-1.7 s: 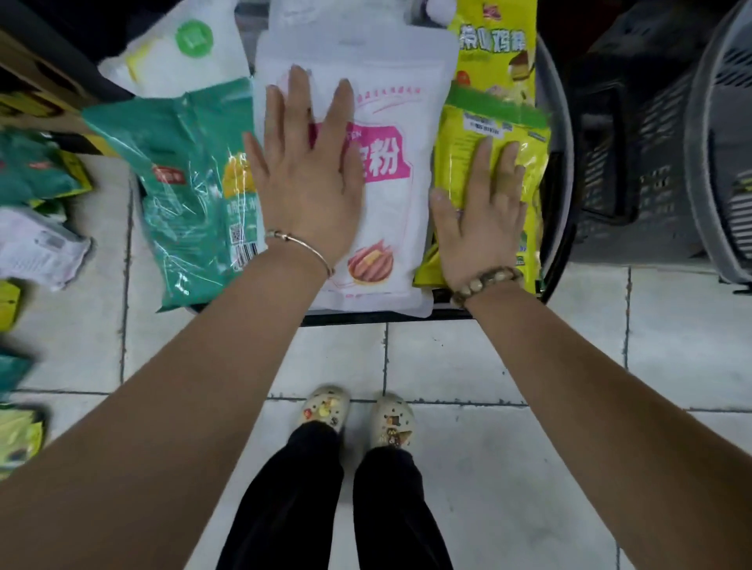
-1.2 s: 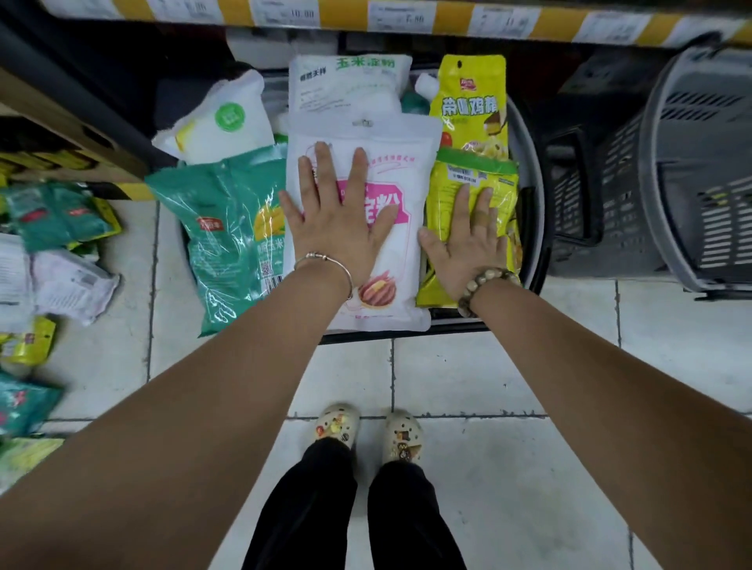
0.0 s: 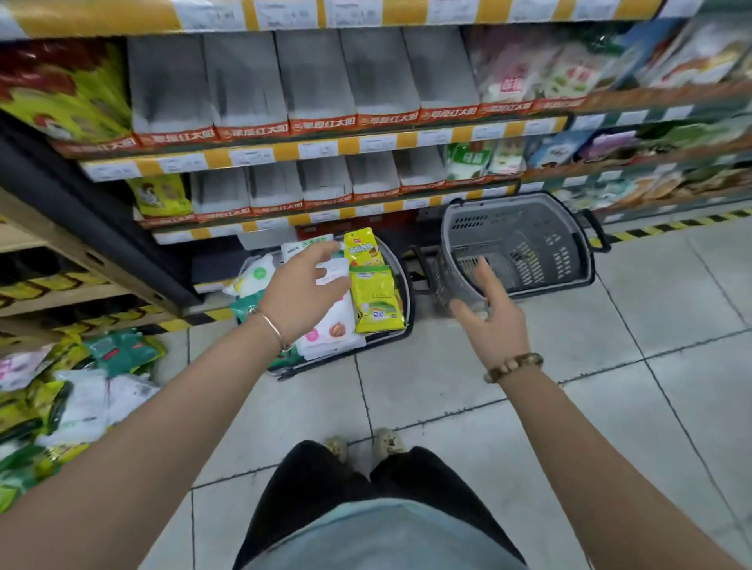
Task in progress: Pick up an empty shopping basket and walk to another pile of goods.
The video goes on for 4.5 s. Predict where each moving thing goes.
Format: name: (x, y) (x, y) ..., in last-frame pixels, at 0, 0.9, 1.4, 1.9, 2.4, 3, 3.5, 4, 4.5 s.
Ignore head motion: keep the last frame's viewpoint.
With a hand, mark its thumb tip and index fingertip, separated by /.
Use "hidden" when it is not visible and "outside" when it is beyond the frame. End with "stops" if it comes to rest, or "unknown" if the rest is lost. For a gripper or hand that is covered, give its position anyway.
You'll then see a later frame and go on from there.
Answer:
gray plastic shopping basket: (515, 253) (515, 253) (515, 253) (515, 253) (515, 253) (515, 253) (496, 259) (516, 260) (617, 253)
left hand: (346, 273)/(340, 239) (584, 316)/(586, 287) (677, 250)/(665, 229) (654, 152)/(640, 139) (634, 163)/(611, 163) (595, 227)/(573, 236) (540, 278)/(533, 300) (559, 287)/(553, 297) (718, 290)/(708, 313)
right hand: (453, 300)/(479, 257) (675, 378)/(724, 351) (741, 297)/outside (709, 161)/(713, 141) (670, 133)/(649, 116) (589, 165)/(567, 158) (516, 202)/(502, 195) (525, 195)/(517, 187) (609, 141)/(591, 154)

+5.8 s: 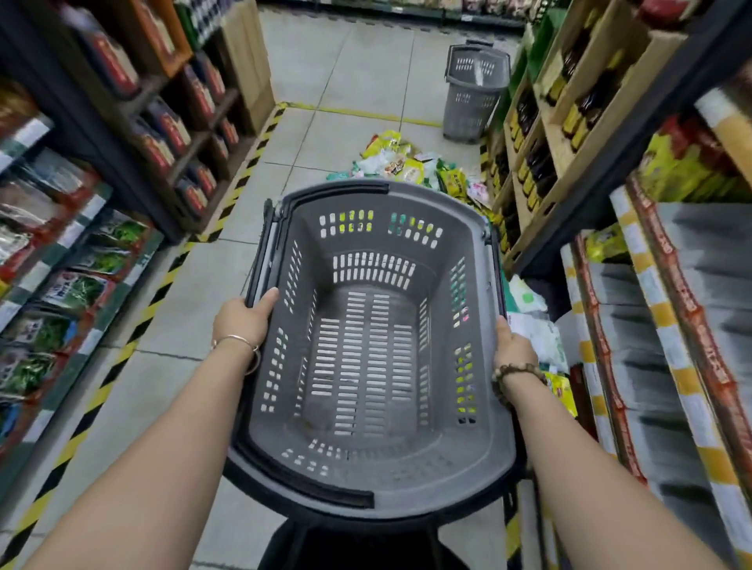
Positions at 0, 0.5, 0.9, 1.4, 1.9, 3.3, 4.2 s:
gray plastic shopping basket: (376, 347) (377, 251) (407, 223) (445, 191) (462, 213) (442, 316) (474, 360)
left hand: (274, 286)/(256, 310) (299, 149)/(280, 172) (349, 107)/(336, 125) (422, 60)/(404, 75) (469, 67)/(452, 77) (461, 206)/(457, 204) (432, 144)/(434, 141)
right hand: (501, 314)/(496, 342) (472, 194)/(478, 215) (493, 162)/(479, 179) (532, 129)/(516, 158) (536, 144)/(516, 168) (464, 273)/(465, 282) (454, 182)/(467, 186)

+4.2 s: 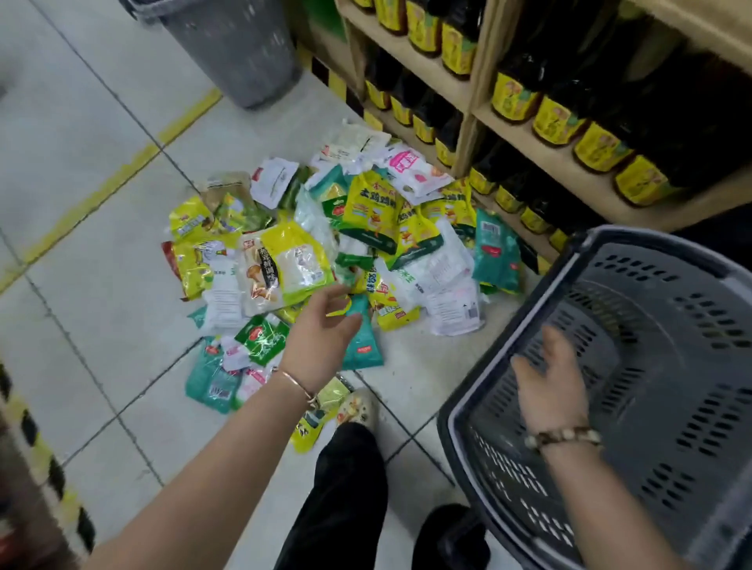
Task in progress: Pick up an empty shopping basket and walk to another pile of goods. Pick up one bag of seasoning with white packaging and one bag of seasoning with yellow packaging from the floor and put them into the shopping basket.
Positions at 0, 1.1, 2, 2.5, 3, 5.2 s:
white mushroom seasoning pouch: (259, 273) (259, 273) (259, 265) (264, 278) (311, 284) hidden
yellow spouted seasoning pouch with pale label: (296, 261) (296, 261) (297, 259) (324, 286) (394, 303) hidden
left hand: (357, 313)/(347, 286) (282, 307)/(275, 303) (268, 274)/(261, 279) (258, 288)/(256, 285) (301, 298)/(292, 292) unknown
right hand: (515, 355)/(540, 323) (333, 292)/(340, 284) (309, 271)/(329, 272) (338, 294)/(342, 292) (427, 329)/(412, 316) unknown

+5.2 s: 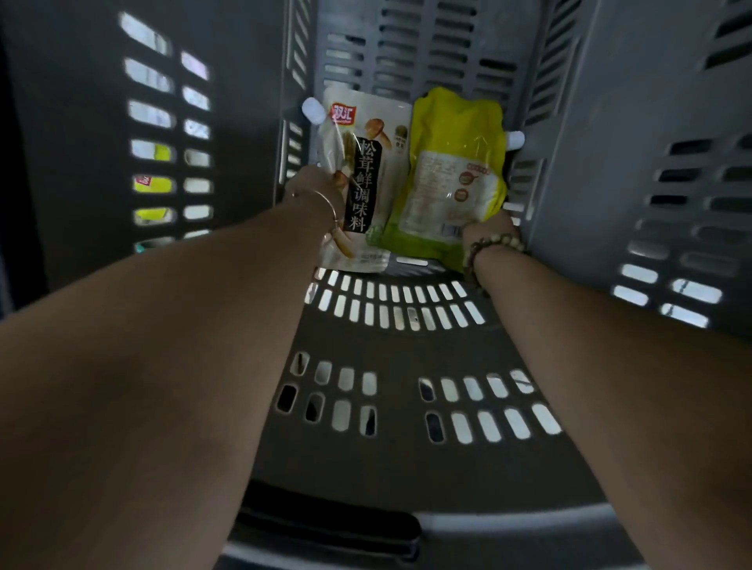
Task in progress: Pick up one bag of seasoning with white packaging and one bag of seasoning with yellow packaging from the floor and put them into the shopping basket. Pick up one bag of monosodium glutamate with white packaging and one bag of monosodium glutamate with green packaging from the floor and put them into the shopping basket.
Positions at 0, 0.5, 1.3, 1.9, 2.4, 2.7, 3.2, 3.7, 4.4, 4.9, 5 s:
white MSG bag with pink lettering: (66, 415) (66, 415) (66, 415) (66, 415) (66, 415) (66, 415) (58, 402) (75, 382) (64, 393) outside outside
green and white corn starch bag: (2, 354) (2, 354) (2, 354) (2, 354) (2, 354) (17, 350) (17, 338) (66, 350) (74, 339) (13, 373) outside

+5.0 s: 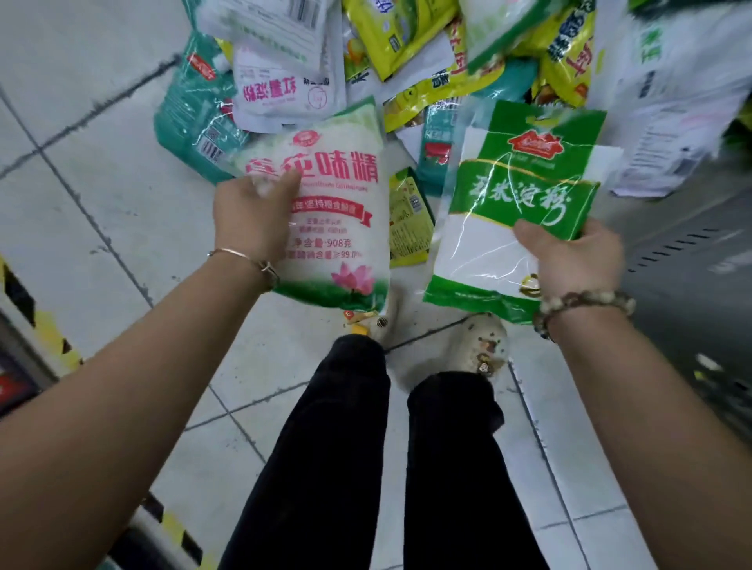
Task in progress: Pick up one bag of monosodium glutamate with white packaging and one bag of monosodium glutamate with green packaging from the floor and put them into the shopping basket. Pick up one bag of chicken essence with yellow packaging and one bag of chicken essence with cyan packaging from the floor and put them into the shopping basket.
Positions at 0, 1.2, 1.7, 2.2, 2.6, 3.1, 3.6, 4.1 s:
white MSG bag with pink lettering: (320, 209) hidden outside outside outside outside stops
green and white corn starch bag: (517, 212) hidden outside outside outside stops

